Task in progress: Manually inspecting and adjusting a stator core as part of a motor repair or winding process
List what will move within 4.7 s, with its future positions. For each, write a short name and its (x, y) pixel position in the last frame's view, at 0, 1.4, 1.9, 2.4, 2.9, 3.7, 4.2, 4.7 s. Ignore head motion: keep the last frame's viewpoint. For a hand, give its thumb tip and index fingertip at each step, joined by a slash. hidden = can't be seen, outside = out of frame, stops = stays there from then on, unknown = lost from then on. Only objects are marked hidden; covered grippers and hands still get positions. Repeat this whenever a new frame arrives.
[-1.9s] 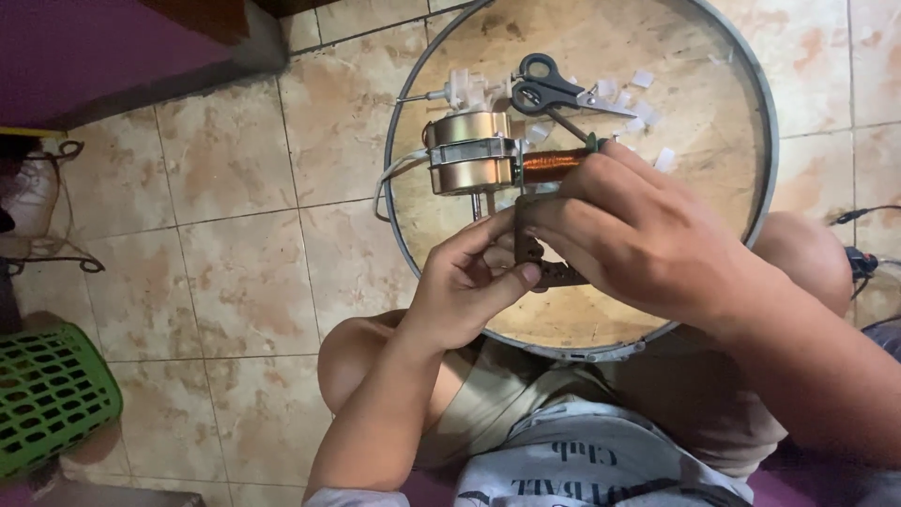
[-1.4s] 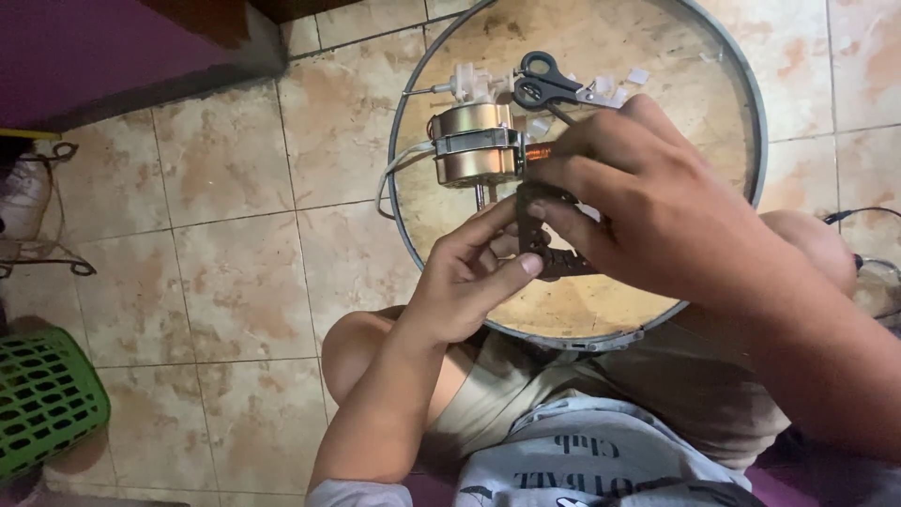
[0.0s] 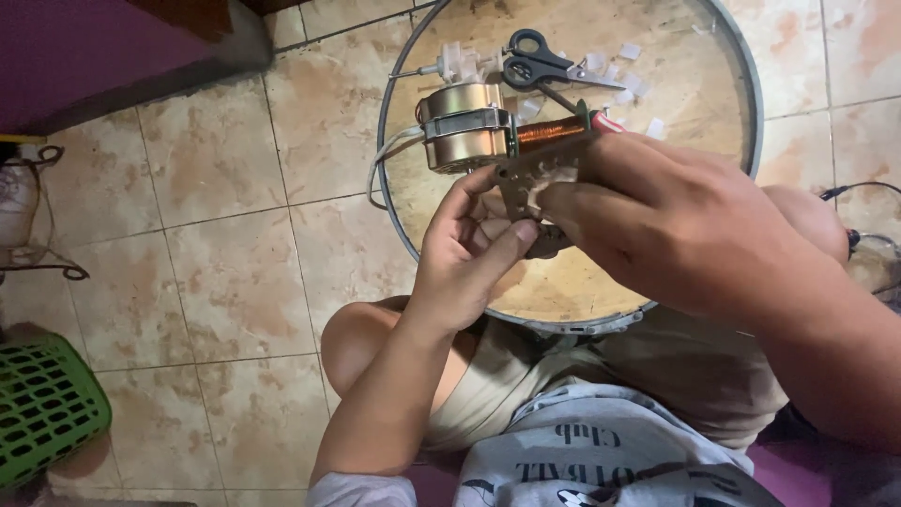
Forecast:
dark square metal stator core: (552, 201) (542, 197) (569, 210) (573, 215) (579, 222) (570, 215) (558, 211) (555, 208)
left hand: (524, 231)/(503, 171) (513, 220)/(509, 168) (522, 218)/(526, 177) (528, 228)/(539, 174) (548, 242)/(542, 204) (543, 233)/(535, 196) (523, 225)/(518, 187) (523, 224)/(517, 186)
right hand: (568, 200)/(563, 202) (562, 202)/(548, 226) (540, 180)/(533, 170) (551, 204)/(546, 156) (552, 209)/(565, 169) (549, 192)/(552, 165) (577, 212)/(554, 216) (575, 217)/(539, 192)

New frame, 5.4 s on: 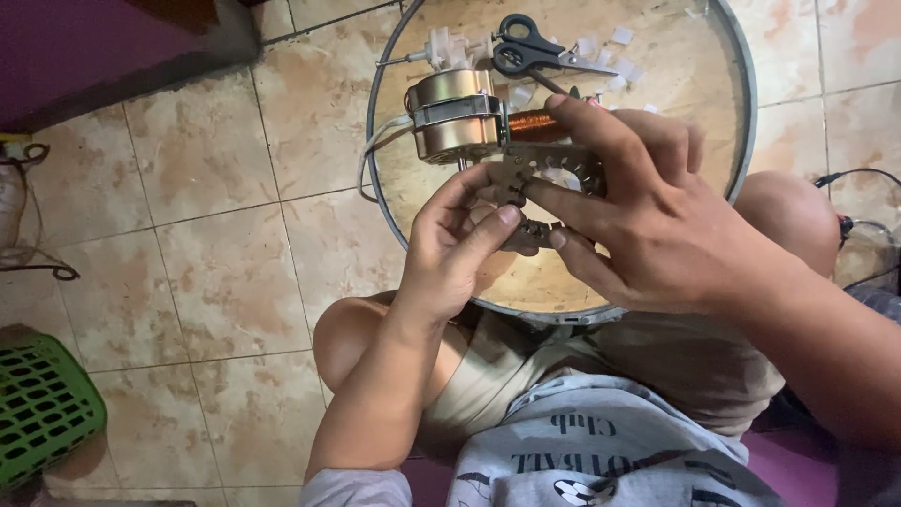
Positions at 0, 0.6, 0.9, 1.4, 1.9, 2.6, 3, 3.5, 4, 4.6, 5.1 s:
left hand: (513, 213)/(507, 168) (514, 219)/(521, 167) (514, 210)/(521, 167) (512, 205)/(526, 163) (509, 206)/(514, 159) (514, 204)/(514, 156) (516, 213)/(512, 161) (521, 214)/(527, 164) (522, 217)/(512, 168) (519, 215)/(500, 163) (518, 213)/(501, 165)
right hand: (562, 231)/(531, 189) (569, 211)/(547, 201) (568, 221)/(544, 210) (564, 215)/(544, 196) (555, 197)/(548, 182) (556, 197)/(551, 178) (545, 200)/(546, 187) (556, 196)/(551, 185) (551, 196)/(547, 188) (543, 200)/(567, 186) (566, 160)/(590, 197)

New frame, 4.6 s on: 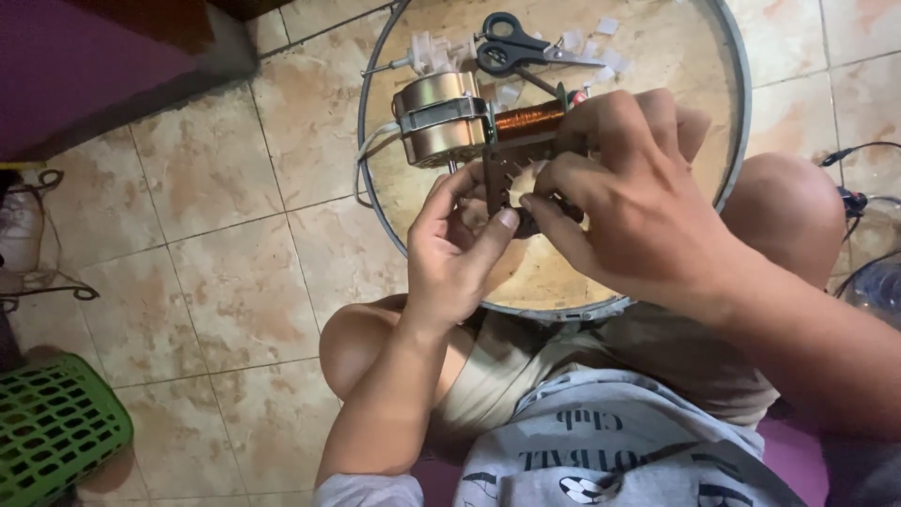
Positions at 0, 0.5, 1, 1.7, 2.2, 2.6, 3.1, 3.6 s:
right hand: (530, 200)/(554, 183) (550, 158)/(577, 194) (544, 148)/(563, 187) (538, 157)/(560, 185) (541, 190)/(557, 202) (553, 173)/(532, 180) (530, 162)/(556, 202) (514, 190)/(531, 201)

